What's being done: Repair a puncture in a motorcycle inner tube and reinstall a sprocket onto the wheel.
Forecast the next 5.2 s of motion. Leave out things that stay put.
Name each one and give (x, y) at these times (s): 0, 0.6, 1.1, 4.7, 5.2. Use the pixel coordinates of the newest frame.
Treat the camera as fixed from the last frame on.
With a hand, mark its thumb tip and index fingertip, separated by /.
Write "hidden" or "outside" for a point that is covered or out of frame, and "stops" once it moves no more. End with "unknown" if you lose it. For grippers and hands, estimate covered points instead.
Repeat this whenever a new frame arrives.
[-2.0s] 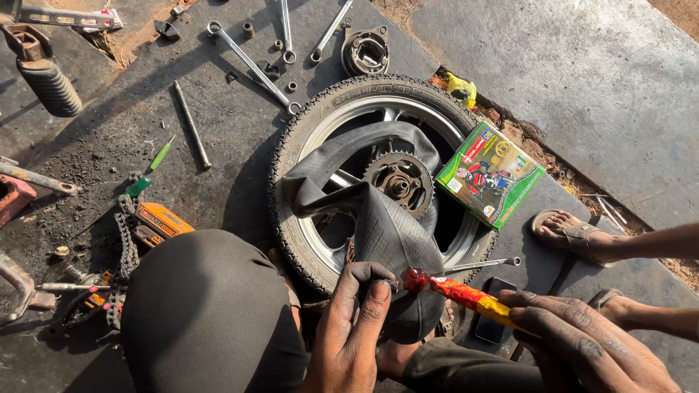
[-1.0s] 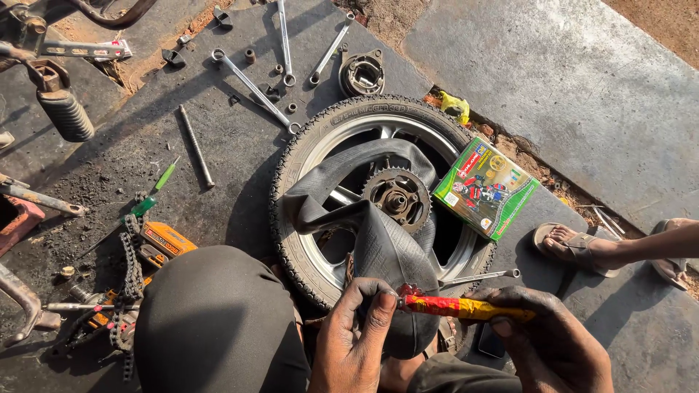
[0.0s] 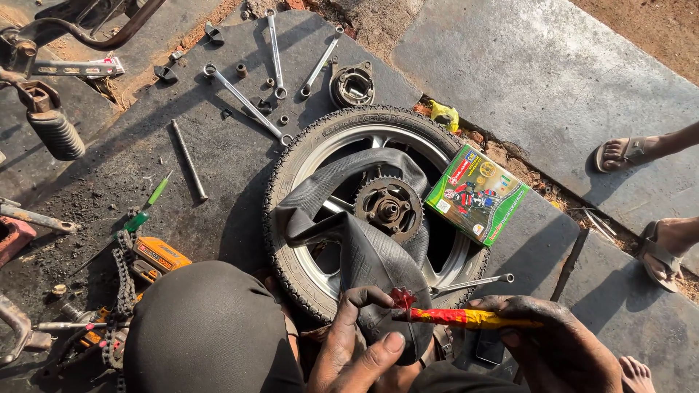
red and yellow glue tube: (470, 319) (467, 330) (463, 348) hidden hidden
left hand: (395, 325)/(393, 303) (386, 318)/(395, 330) (385, 320)/(390, 332) unknown
right hand: (512, 333)/(512, 305) (509, 348)/(513, 316) (512, 370)/(508, 331) (412, 356)/(403, 314) (419, 342)/(413, 319)

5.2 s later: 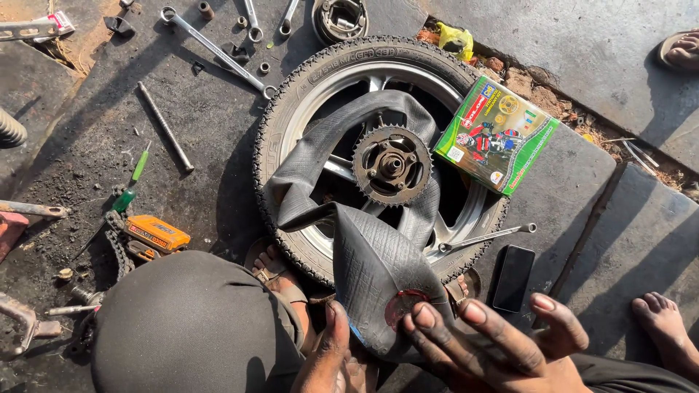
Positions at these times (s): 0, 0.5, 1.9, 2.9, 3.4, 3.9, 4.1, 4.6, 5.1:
right hand: (425, 337)/(416, 316) (419, 348)/(409, 311) (420, 344)/(396, 319) (413, 359)/(394, 325) (421, 386)/(418, 304) (407, 377)/(387, 316) (420, 374)/(415, 300) (456, 345)/(442, 310) (416, 331)/(405, 271)

